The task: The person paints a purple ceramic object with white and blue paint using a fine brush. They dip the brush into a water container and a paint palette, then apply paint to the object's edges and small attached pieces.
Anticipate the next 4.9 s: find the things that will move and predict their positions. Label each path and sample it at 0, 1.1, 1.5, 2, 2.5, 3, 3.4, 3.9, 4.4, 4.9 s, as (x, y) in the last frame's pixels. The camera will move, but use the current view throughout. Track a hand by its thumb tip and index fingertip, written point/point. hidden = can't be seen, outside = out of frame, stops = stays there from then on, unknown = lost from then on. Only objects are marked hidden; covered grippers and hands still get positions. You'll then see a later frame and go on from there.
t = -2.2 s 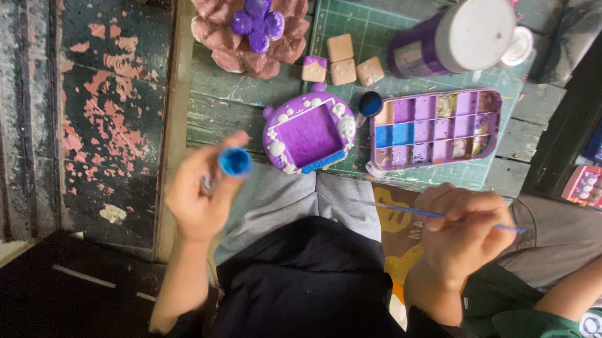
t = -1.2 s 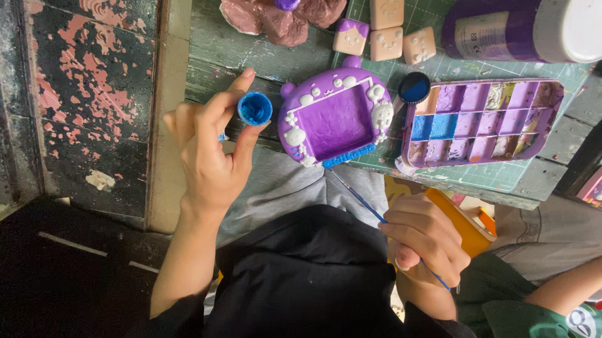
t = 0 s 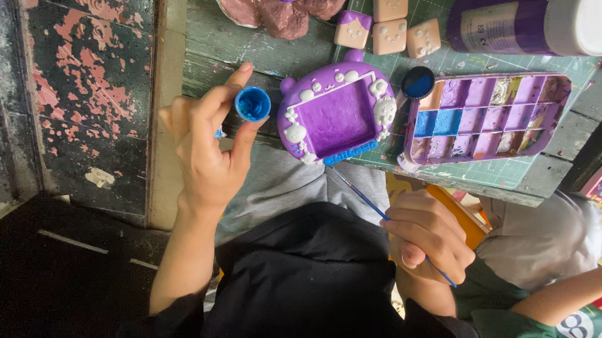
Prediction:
fine blue paintbrush: (392, 224) (395, 230) (399, 228) (397, 228) (405, 228) (392, 228) (396, 228) (405, 227) (402, 226) (407, 228)
right hand: (403, 257)/(393, 215) (416, 269)/(400, 222) (416, 263)/(397, 219) (409, 262)/(398, 219) (424, 262)/(404, 218) (404, 260)/(393, 219) (408, 260)/(396, 219) (427, 260)/(408, 219) (417, 258)/(402, 218) (424, 256)/(406, 217)

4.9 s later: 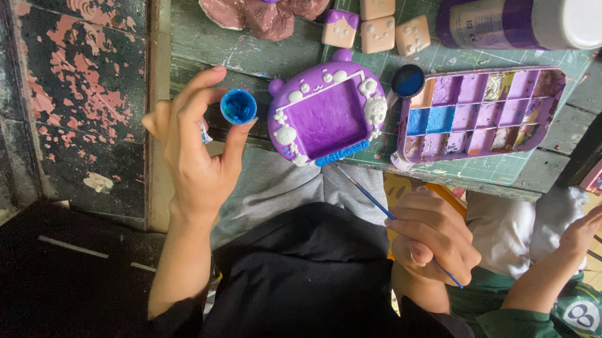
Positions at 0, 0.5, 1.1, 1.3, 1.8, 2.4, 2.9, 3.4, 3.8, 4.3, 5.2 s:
small blue paint pot: (238, 107) (237, 107) (236, 107) (235, 107) (236, 107) (235, 107) (233, 108) (267, 164) (282, 183) stops
fine blue paintbrush: (399, 225) (393, 225) (399, 224) (399, 227) (402, 223) (404, 220) (404, 222) (432, 262) (381, 268) (381, 256) (391, 250)
left hand: (254, 115)/(218, 89) (254, 116)/(218, 85) (252, 115)/(215, 91) (252, 115)/(216, 89) (252, 115)/(216, 91) (253, 118)/(216, 91) (250, 117)/(215, 89) (267, 159)/(249, 144) (274, 174)/(267, 163) (273, 173)/(266, 162) (279, 174)/(268, 159)
right hand: (415, 253)/(399, 213) (408, 255)/(395, 216) (410, 253)/(398, 216) (413, 256)/(400, 216) (419, 250)/(402, 210) (419, 246)/(403, 210) (422, 257)/(403, 212) (477, 316)/(459, 261) (394, 313)/(387, 263) (369, 286)/(374, 238) (390, 282)/(384, 231)

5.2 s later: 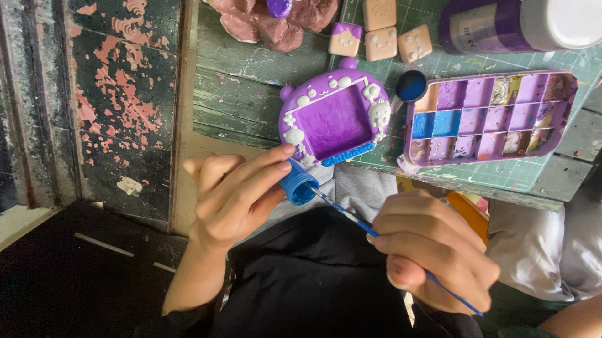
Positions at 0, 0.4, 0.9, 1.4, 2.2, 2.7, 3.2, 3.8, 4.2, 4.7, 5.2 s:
small blue paint pot: (298, 183) (301, 182) (277, 155) (269, 112) (273, 109) (272, 107) (271, 107) stops
fine blue paintbrush: (394, 248) (391, 247) (448, 226) (427, 218) (428, 219) (429, 220) (424, 222) (427, 222) (422, 220) (424, 221) (431, 222)
left hand: (293, 178)/(281, 162) (296, 176)/(283, 161) (281, 161)/(263, 133) (287, 123)/(258, 89) (290, 119)/(261, 88) (290, 115)/(260, 85) (290, 116)/(260, 87) (286, 117)/(254, 89) stops
right hand: (391, 277)/(389, 230) (379, 260)/(382, 222) (508, 267)/(481, 231) (458, 241)/(441, 219) (452, 237)/(438, 216) (457, 239)/(440, 217) (449, 242)/(435, 219) (453, 243)/(436, 220) (448, 241)/(434, 217) (451, 242)/(435, 219) (458, 242)/(439, 220)

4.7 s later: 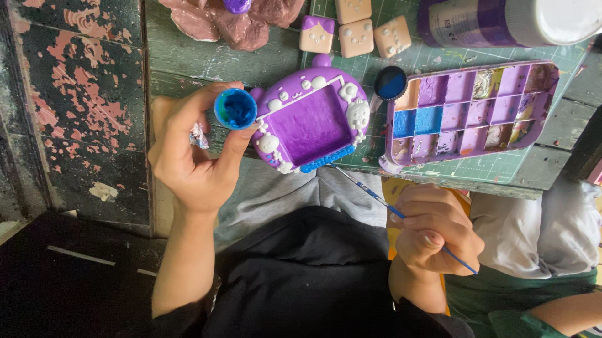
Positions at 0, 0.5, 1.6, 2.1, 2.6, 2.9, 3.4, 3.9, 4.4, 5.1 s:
fine blue paintbrush: (404, 218) (411, 218) (412, 217) (412, 215) (416, 216) (415, 215) (405, 219) (410, 221) (412, 222) (417, 220)
right hand: (431, 239)/(415, 214) (437, 239)/(419, 214) (439, 233)/(421, 211) (438, 234)/(423, 212) (441, 231)/(424, 209) (439, 234)/(424, 213) (424, 231)/(417, 216) (434, 235)/(419, 217) (432, 233)/(421, 217) (438, 232)/(428, 216)

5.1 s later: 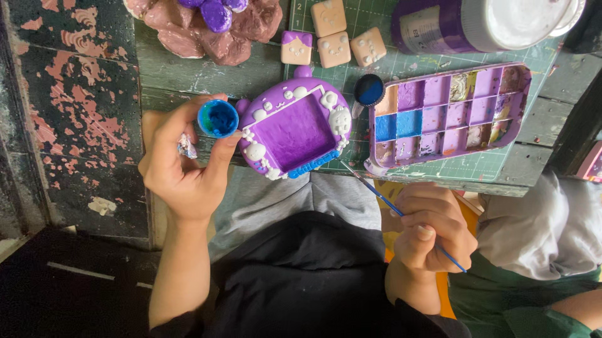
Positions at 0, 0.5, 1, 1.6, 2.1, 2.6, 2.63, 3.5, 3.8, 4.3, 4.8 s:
fine blue paintbrush: (404, 216) (397, 215) (390, 223) (391, 218) (394, 217) (365, 228) (363, 229) (359, 228) (354, 227) (361, 227) (361, 229)
right hand: (423, 226)/(415, 212) (414, 225)/(408, 210) (408, 233)/(401, 219) (410, 226)/(403, 213) (410, 225)/(405, 212) (378, 241)/(376, 226) (376, 242)/(374, 226) (368, 240)/(367, 223) (362, 238)/(363, 223) (368, 234)/(368, 220) (372, 243)/(370, 226)

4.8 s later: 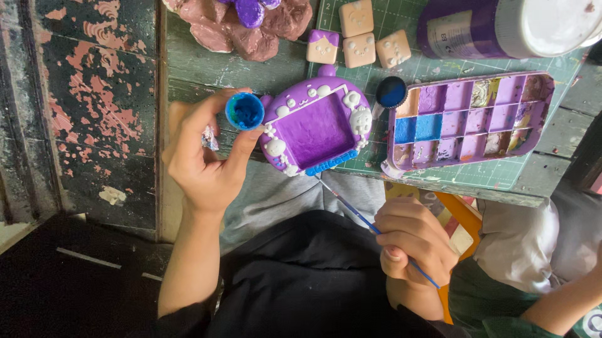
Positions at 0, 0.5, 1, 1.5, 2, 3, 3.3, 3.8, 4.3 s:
fine blue paintbrush: (377, 231) (372, 232) (387, 226) (382, 228) (397, 223) (390, 225) stops
right hand: (389, 245)/(386, 229) (383, 244)/(383, 228) (398, 240)/(394, 225) (396, 239)/(393, 225) (408, 235)/(403, 220) (403, 239)/(399, 223) (403, 241)/(399, 224) (402, 237)/(399, 223) (404, 242)/(400, 223)

